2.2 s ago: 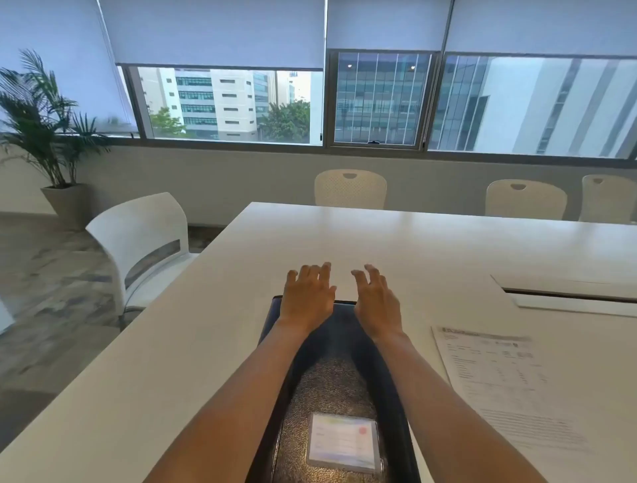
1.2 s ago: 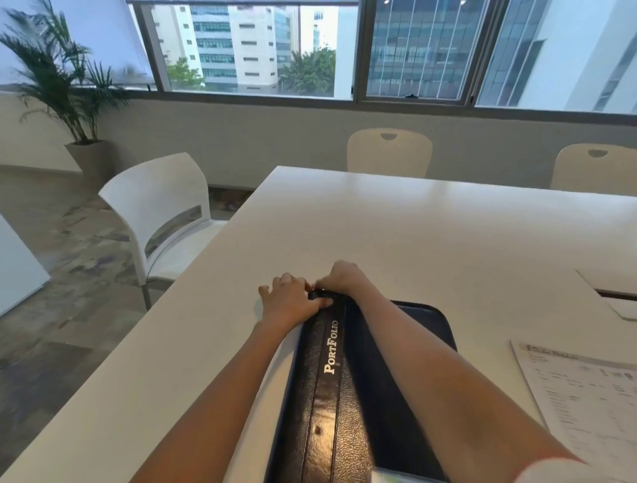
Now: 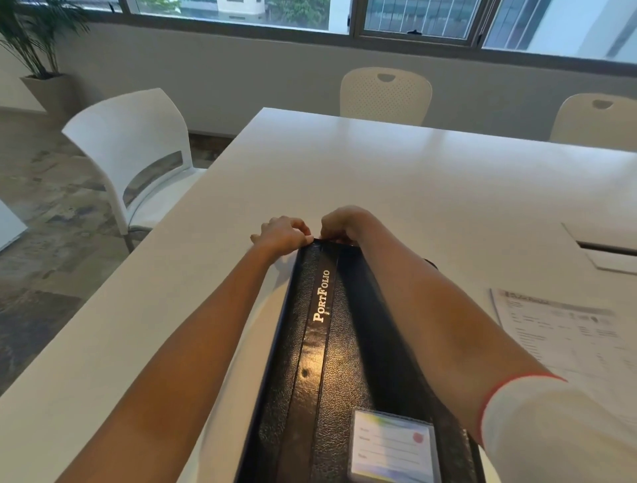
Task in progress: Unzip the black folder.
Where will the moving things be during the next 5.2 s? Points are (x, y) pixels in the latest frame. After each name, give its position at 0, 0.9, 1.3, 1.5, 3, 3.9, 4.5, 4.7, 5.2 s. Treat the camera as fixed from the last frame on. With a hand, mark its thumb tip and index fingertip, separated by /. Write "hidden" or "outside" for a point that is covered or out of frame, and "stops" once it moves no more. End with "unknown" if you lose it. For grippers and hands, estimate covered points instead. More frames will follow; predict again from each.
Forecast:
black zippered portfolio folder: (358, 359) (350, 349) (353, 349) (353, 349) (344, 359) (349, 356) (355, 362) stops
left hand: (311, 236)/(308, 234) (300, 231)/(295, 231) (362, 238)/(355, 236) (389, 251)/(385, 251) (453, 340)/(449, 335) (466, 381)/(463, 369) outside outside outside
right hand: (325, 240)/(328, 245) (422, 258)/(427, 260) (441, 270)/(426, 265) (434, 266)/(429, 265) (460, 362)/(455, 361) outside/(499, 482) (425, 396)/(422, 355) stops

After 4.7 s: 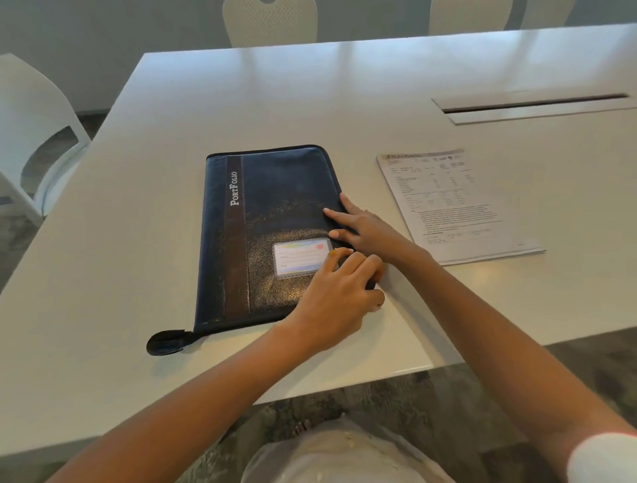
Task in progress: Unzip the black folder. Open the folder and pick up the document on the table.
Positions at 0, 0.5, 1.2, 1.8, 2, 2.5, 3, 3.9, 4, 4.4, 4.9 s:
left hand: (368, 301)/(371, 303) (339, 310)/(355, 310) (356, 307)/(365, 310) (251, 332)/(268, 331) (214, 348)/(236, 339) (174, 384)/(201, 359) (221, 344)/(228, 340) (416, 212)/(384, 191) (417, 215)/(386, 191) (412, 197)/(382, 183) (358, 181)/(336, 161)
right hand: (331, 231)/(325, 208) (333, 230)/(325, 207) (372, 305)/(354, 282) (380, 294)/(364, 275) (379, 292)/(363, 275) (379, 291)/(364, 276) (376, 293)/(362, 279) (456, 194)/(491, 187) (456, 189)/(496, 183) (439, 179)/(477, 164) (378, 177)/(399, 164)

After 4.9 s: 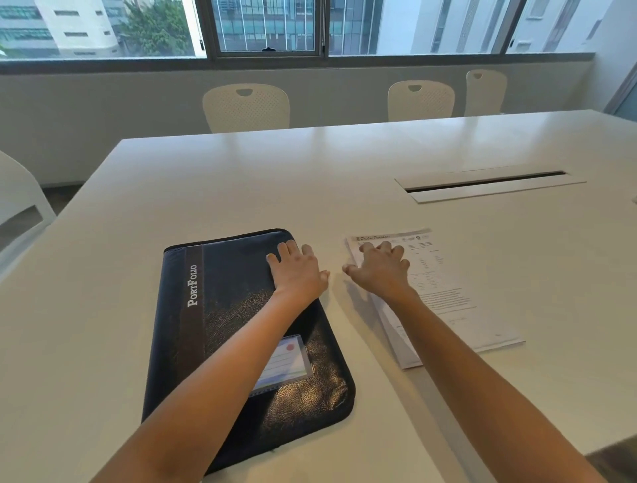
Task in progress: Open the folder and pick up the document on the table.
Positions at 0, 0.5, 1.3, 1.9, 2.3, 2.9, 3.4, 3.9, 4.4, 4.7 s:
black zippered portfolio folder: (242, 334) (241, 332) (244, 340) (197, 359) (131, 369) (137, 370) (137, 369) (141, 354) stops
left hand: (326, 269)/(303, 248) (309, 268)/(292, 234) (287, 206)/(276, 180) (133, 156)/(139, 139) outside outside outside (207, 283)/(184, 264) (305, 283)/(279, 260) (352, 284)/(320, 258)
right hand: (346, 265)/(366, 249) (324, 281)/(341, 268) (299, 291)/(315, 270) (296, 292)/(313, 263) (296, 293)/(312, 269) (297, 293)/(311, 272) (297, 292)/(311, 272) (313, 287)/(325, 272) (339, 293)/(347, 277) (371, 287)/(382, 271)

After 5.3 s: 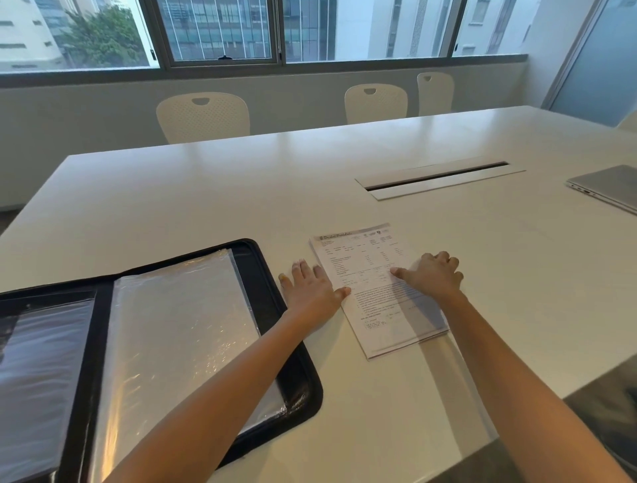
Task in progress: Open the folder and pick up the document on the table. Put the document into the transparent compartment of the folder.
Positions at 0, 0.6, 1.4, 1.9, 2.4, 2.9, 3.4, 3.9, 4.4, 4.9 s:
black zippered portfolio folder: (99, 376) (99, 376) (99, 376) (99, 376) (99, 376) (99, 376) (94, 383) (101, 370) (100, 351) (113, 335)
printed white paper document: (383, 285) (381, 279) (385, 203) (381, 207) (327, 195) (322, 216) (358, 209) (351, 215) (340, 214) (328, 231)
left hand: (344, 287)/(313, 262) (337, 285)/(316, 265) (328, 207)/(340, 202) (320, 223)/(335, 213) (300, 238)/(306, 224) (302, 251)/(307, 239) (285, 266)/(238, 255) (289, 283)/(269, 260) (299, 325)/(293, 290) (275, 417)/(295, 370)
right hand: (393, 268)/(428, 264) (414, 260)/(417, 253) (425, 221)/(424, 202) (411, 242)/(407, 221) (379, 245)/(380, 230) (361, 255)/(361, 238) (386, 254)/(392, 236) (379, 257)/(385, 238) (367, 258)/(374, 239) (358, 271)/(364, 253)

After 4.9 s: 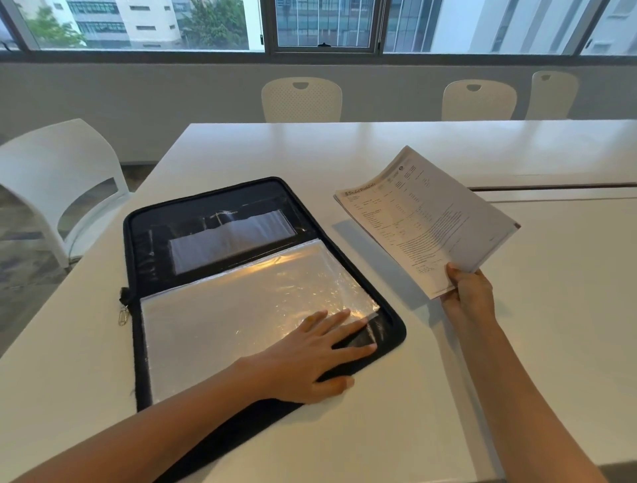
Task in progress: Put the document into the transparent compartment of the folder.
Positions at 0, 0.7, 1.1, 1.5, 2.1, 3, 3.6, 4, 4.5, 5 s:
printed white paper document: (426, 221) (448, 218) (449, 218) (449, 228) (438, 232) (428, 270) (422, 268) (402, 262) (401, 261) (344, 284)
left hand: (353, 376)/(376, 341) (366, 290)/(326, 290) (338, 284)/(331, 291) (342, 278)/(330, 284) (343, 282)/(329, 286) (343, 277)/(331, 284) (322, 236)/(316, 247) (333, 243)/(325, 252) (351, 313)/(344, 281) (364, 333)/(353, 295)
right hand: (446, 267)/(456, 250) (466, 266)/(477, 249) (469, 266)/(479, 246) (484, 270)/(485, 254) (493, 247)/(484, 235) (493, 281)/(477, 278) (483, 289)/(469, 288) (458, 264)/(443, 258) (455, 264)/(441, 260) (401, 279)/(392, 269)

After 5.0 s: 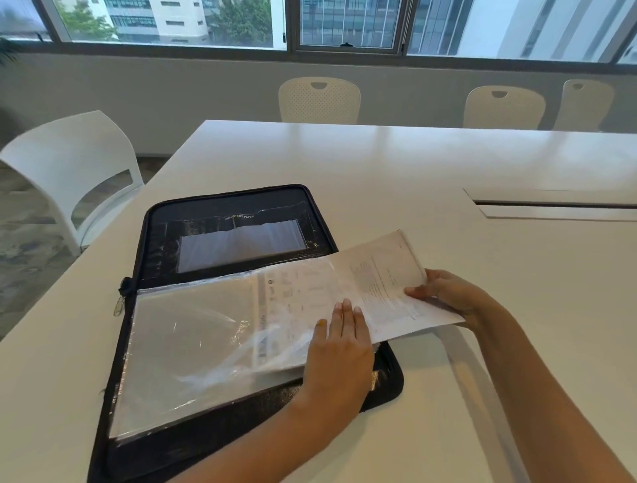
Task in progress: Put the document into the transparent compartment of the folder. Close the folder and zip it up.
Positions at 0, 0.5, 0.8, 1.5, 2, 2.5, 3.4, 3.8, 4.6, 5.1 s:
black zippered portfolio folder: (241, 274) (239, 278) (238, 281) (234, 281) (234, 281) (236, 282) (235, 279) (233, 282) (250, 284) (246, 285)
printed white paper document: (343, 299) (314, 314) (299, 324) (249, 336) (237, 339) (238, 341) (265, 329) (288, 308) (312, 289) (306, 291)
left hand: (361, 353)/(352, 311) (347, 340)/(340, 293) (347, 346)/(343, 300) (349, 345)/(345, 298) (352, 350)/(347, 305) (386, 376)/(376, 335) (365, 354)/(360, 317) (382, 321)/(371, 289) (278, 264)/(261, 246) (130, 261)/(104, 272)
right hand: (405, 297)/(397, 285) (376, 295)/(374, 286) (370, 280)/(362, 283) (349, 291)/(344, 283) (334, 291)/(341, 278) (356, 315)/(363, 304) (393, 300)/(404, 298) (389, 268)/(403, 257) (387, 263)/(381, 241) (288, 268)/(296, 246)

